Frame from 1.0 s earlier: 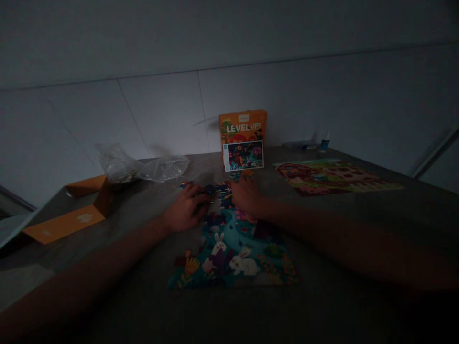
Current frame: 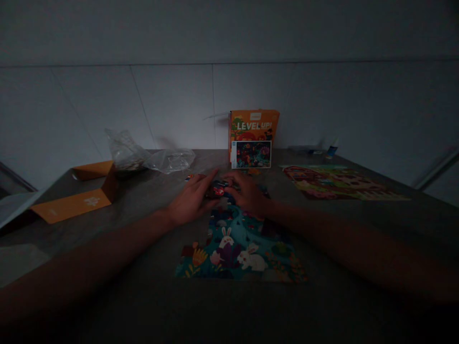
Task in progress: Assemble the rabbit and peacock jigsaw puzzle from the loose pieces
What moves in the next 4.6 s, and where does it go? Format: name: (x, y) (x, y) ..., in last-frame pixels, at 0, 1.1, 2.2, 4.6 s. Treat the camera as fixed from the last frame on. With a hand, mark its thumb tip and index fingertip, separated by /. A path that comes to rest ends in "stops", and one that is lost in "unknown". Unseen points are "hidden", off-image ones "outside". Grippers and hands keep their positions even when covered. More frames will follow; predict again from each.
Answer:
left hand: (218, 200)/(220, 173) (214, 194)/(213, 193) (215, 193)/(212, 195) (234, 166)/(258, 144)
right hand: (228, 188)/(223, 178) (227, 196)/(217, 188) (221, 192)/(217, 182) (239, 155)/(239, 155)

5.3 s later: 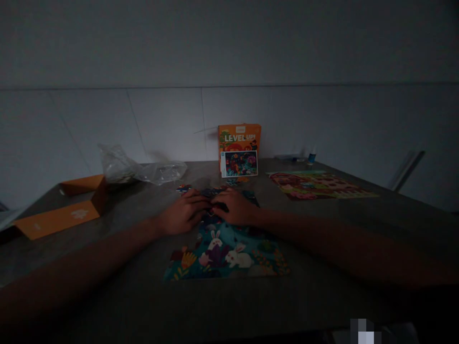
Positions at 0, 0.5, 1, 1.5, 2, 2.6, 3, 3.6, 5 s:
partly assembled rabbit and peacock puzzle: (231, 243) (231, 243) (231, 243) (231, 243) (231, 243) (241, 248) (246, 247) stops
red and navy puzzle piece: (211, 210) (213, 211) (214, 212) (204, 205) (199, 199) (186, 195) stops
left hand: (204, 212)/(214, 210) (208, 217)/(212, 213) (207, 220)/(211, 213) (204, 211)/(210, 204) (200, 200)/(201, 198) (191, 194)/(189, 188) (209, 253)/(229, 237) (209, 250)/(229, 234) (201, 213)/(208, 208)
right hand: (212, 210)/(209, 205) (216, 211)/(209, 205) (224, 211)/(209, 207) (216, 209)/(208, 203) (215, 212)/(215, 216) (219, 216)/(219, 218) (233, 211)/(234, 205) unknown

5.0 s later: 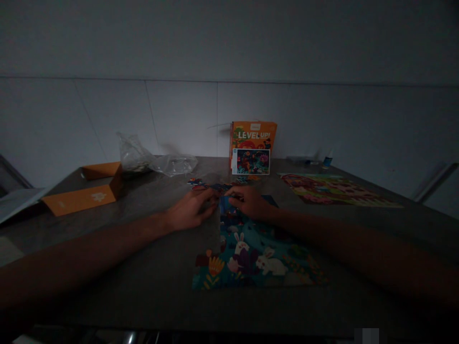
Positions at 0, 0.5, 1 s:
blue puzzle piece: (225, 198) (238, 184) (227, 199)
left hand: (214, 207)/(220, 203) (214, 212)/(224, 195) (214, 213)/(222, 206)
right hand: (229, 201)/(223, 199) (241, 182)/(242, 188) (228, 196)/(228, 201)

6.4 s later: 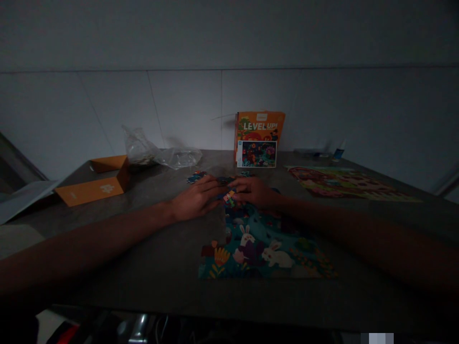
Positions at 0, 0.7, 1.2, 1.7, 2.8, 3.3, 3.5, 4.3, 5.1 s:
left hand: (223, 201)/(230, 192) (225, 207)/(234, 203) (224, 209)/(237, 206) (223, 208)/(235, 208) (221, 211)/(232, 213) (221, 211)/(232, 212) (221, 211)/(233, 211) (212, 191)/(212, 183) (209, 189)/(209, 181)

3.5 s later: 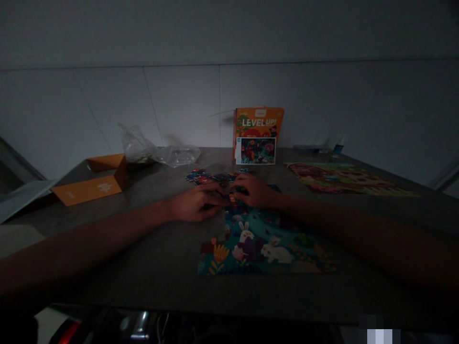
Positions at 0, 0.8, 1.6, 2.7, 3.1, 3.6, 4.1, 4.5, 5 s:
red and navy puzzle piece: (205, 180) hidden hidden (228, 197) (229, 198) (228, 197) (226, 191) (218, 191) (225, 188)
left hand: (220, 209)/(232, 208) (211, 189)/(211, 181) (208, 187)/(207, 179) (224, 208)/(230, 198) (224, 209)/(230, 197) (224, 208)/(229, 194) (220, 195)/(228, 192) (214, 191)/(217, 201) (212, 196)/(229, 194)
right hand: (234, 195)/(228, 192) (234, 194)/(229, 192) (234, 194)/(229, 192) (235, 199)/(232, 198) (235, 199)/(233, 199) (235, 199)/(234, 199) (235, 193)/(235, 199) (234, 192)/(227, 192) (234, 190)/(232, 193)

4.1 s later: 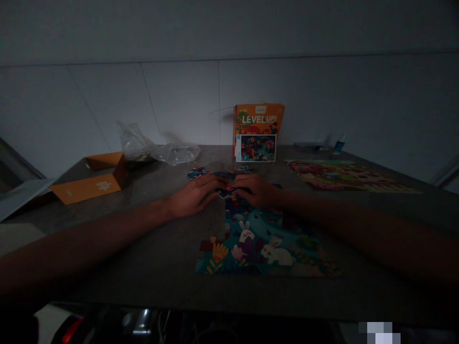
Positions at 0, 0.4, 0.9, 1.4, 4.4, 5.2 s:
left hand: (219, 193)/(228, 190) (213, 189)/(216, 199) (211, 194)/(229, 191) (221, 200)/(233, 193) (204, 184)/(202, 176) (222, 219)/(241, 210)
right hand: (235, 191)/(235, 196) (233, 189)/(227, 190) (234, 188)/(232, 191) (235, 187)/(239, 194) unknown

